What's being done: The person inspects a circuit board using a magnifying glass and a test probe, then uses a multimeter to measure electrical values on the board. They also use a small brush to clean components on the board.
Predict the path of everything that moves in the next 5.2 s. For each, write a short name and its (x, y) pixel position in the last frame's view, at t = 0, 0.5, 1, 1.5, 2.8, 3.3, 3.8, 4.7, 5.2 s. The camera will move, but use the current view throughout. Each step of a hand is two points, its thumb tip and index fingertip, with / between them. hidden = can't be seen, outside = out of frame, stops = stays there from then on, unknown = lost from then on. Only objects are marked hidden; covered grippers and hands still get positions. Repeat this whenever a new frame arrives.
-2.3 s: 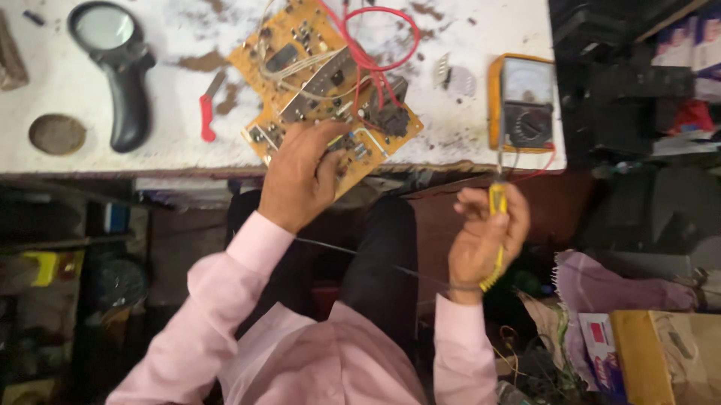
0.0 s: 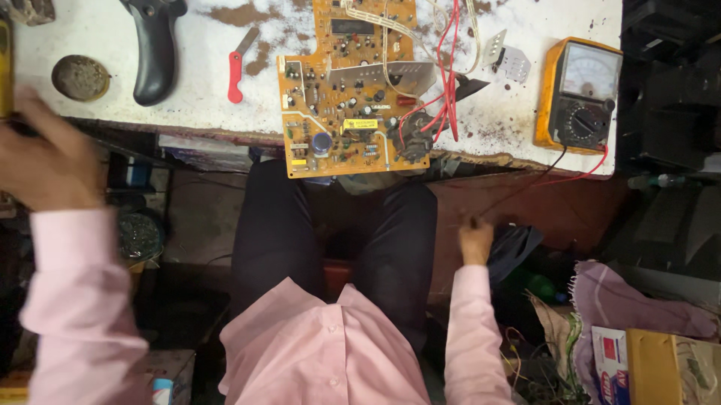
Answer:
red multimeter probe: hidden hidden hidden hidden (549, 290) (410, 188) (408, 175) (399, 181) (406, 176)
black multimeter probe: hidden hidden (529, 282) (325, 224) (342, 200) (343, 200) (344, 198) (336, 198) (347, 198)
right hand: (462, 195)/(468, 209) (443, 299)/(448, 305) (522, 263)/(529, 258) (501, 211)/(511, 212) (554, 260)/(549, 263) (405, 184)/(412, 179) (402, 171)/(407, 167) (387, 176)/(393, 173) (399, 172)/(404, 171)

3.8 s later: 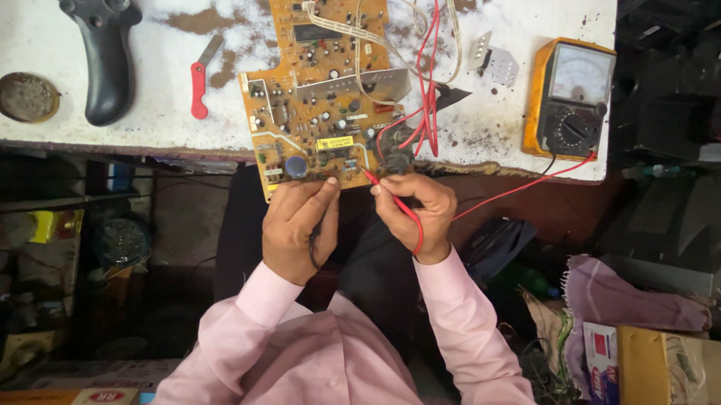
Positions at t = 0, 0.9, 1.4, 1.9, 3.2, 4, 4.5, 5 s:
right hand: (381, 187)/(385, 184) (365, 194)/(371, 190) (378, 187)/(383, 186) (381, 186)/(385, 185) (371, 193)/(376, 191) (375, 184)/(380, 181) stops

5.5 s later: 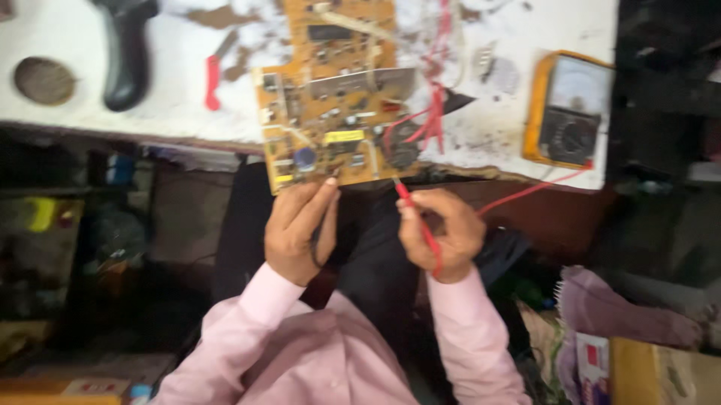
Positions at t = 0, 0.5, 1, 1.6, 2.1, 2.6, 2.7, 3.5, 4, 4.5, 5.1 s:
red multimeter probe: (413, 210) (582, 175) (604, 164) (610, 170) (391, 193) (375, 181) (376, 181) (379, 168) (370, 172) stops
black multimeter probe: (320, 223) (288, 225) (283, 219) (297, 216) (324, 219) (324, 222) (324, 220) (321, 217) (311, 211) stops
orange analog multimeter: (569, 110) (569, 110) (570, 113) (548, 118) stops
left hand: (333, 196)/(332, 180) (303, 208)/(298, 197) (291, 218)/(283, 210) (315, 204)/(307, 195) (341, 196)/(337, 181) (340, 193)/(337, 177) (339, 193)/(337, 176) (337, 191)/(337, 177) (329, 190)/(327, 183) stops
right hand: (407, 199)/(414, 194) (581, 192)/(558, 178) (558, 150)/(610, 137) (538, 155)/(604, 144) (382, 191)/(382, 181) (364, 186)/(371, 168) (363, 184)/(369, 166) (362, 163)/(365, 157) (352, 168)/(355, 161) stops

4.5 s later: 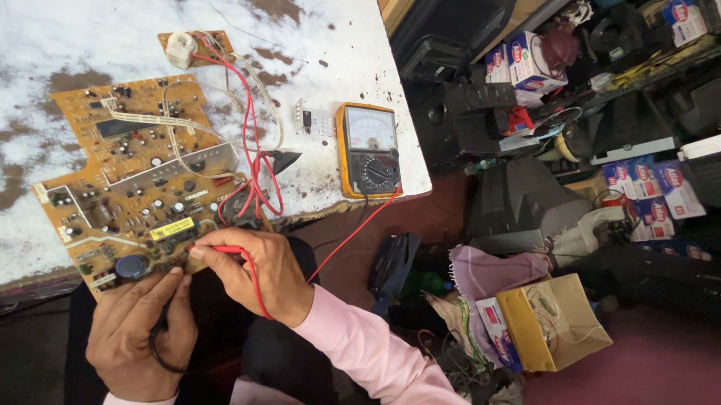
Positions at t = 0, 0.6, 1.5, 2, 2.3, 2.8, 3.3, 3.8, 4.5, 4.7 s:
red multimeter probe: (219, 249) (219, 250) (229, 248) (255, 255) (248, 258) (250, 256) (245, 258) (234, 263) (230, 270) (232, 275)
black multimeter probe: (164, 312) (162, 314) (175, 320) (177, 332) (161, 330) (147, 255) (142, 255) (143, 256) (136, 262) (132, 266)
left hand: (182, 277)/(178, 275) (184, 277)/(179, 273) (189, 282)/(183, 271) (189, 292)/(181, 281) (179, 287)/(167, 274) (173, 262)/(162, 246) (167, 260)/(159, 247) stops
right hand: (199, 252)/(201, 242) (198, 253)/(201, 243) (214, 249)/(216, 237) (246, 255)/(242, 245) (235, 260)/(234, 247) (236, 259)/(234, 244) (231, 259)/(228, 246) (218, 265)/(217, 252) (212, 267)/(211, 260) (206, 275)/(208, 263)

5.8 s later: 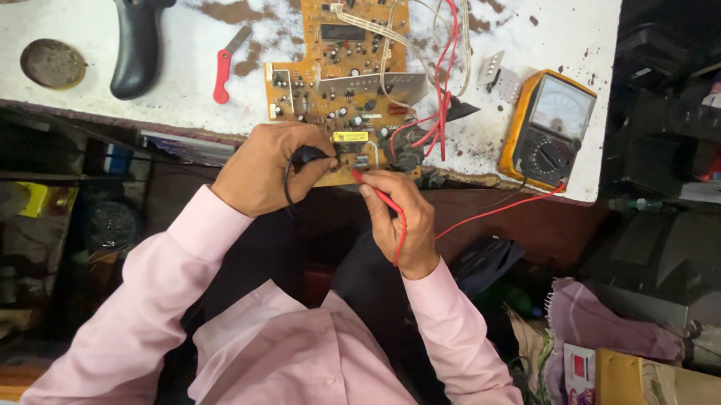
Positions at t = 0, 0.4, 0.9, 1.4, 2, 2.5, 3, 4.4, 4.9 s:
black multimeter probe: (313, 154) (312, 159) (310, 161) (296, 164) (310, 160) stops
left hand: (330, 163)/(326, 154) (331, 167)/(329, 158) (328, 171)/(328, 161) (315, 174)/(318, 159) (328, 167)/(327, 159) stops
right hand: (366, 186)/(367, 175) (362, 187)/(366, 177) (361, 187)/(363, 178) (349, 195)/(356, 182) (362, 185)/(365, 175) (362, 184)/(366, 175) (360, 184)/(364, 175) (359, 185)/(364, 177) (353, 185)/(358, 175)

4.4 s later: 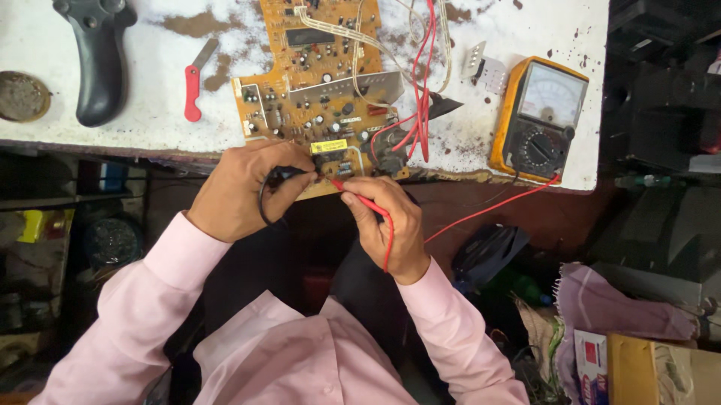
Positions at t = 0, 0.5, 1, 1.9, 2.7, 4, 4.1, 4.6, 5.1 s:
red multimeter probe: (360, 198) (358, 199) (353, 202) (393, 206) (374, 213) (362, 204) (361, 200) (360, 200) (362, 190)
black multimeter probe: (291, 172) (287, 174) (279, 176) (280, 227) (315, 228) (307, 220) (307, 220) (305, 219) (290, 210)
left hand: (309, 180)/(308, 168) (308, 180)/(304, 167) (300, 184)/(300, 166) (306, 212)/(302, 202) (325, 228)/(316, 222) (316, 214)/(309, 215) (315, 215)/(307, 217) (315, 215)/(305, 217) (305, 201)/(301, 186)
right hand: (346, 193)/(350, 184) (340, 194)/(344, 183) (335, 199)/(340, 189) (381, 201)/(384, 191) (361, 212)/(364, 200) (347, 201)/(353, 189) (348, 199)/(353, 186) (348, 191)/(350, 184) (350, 186)/(351, 174)

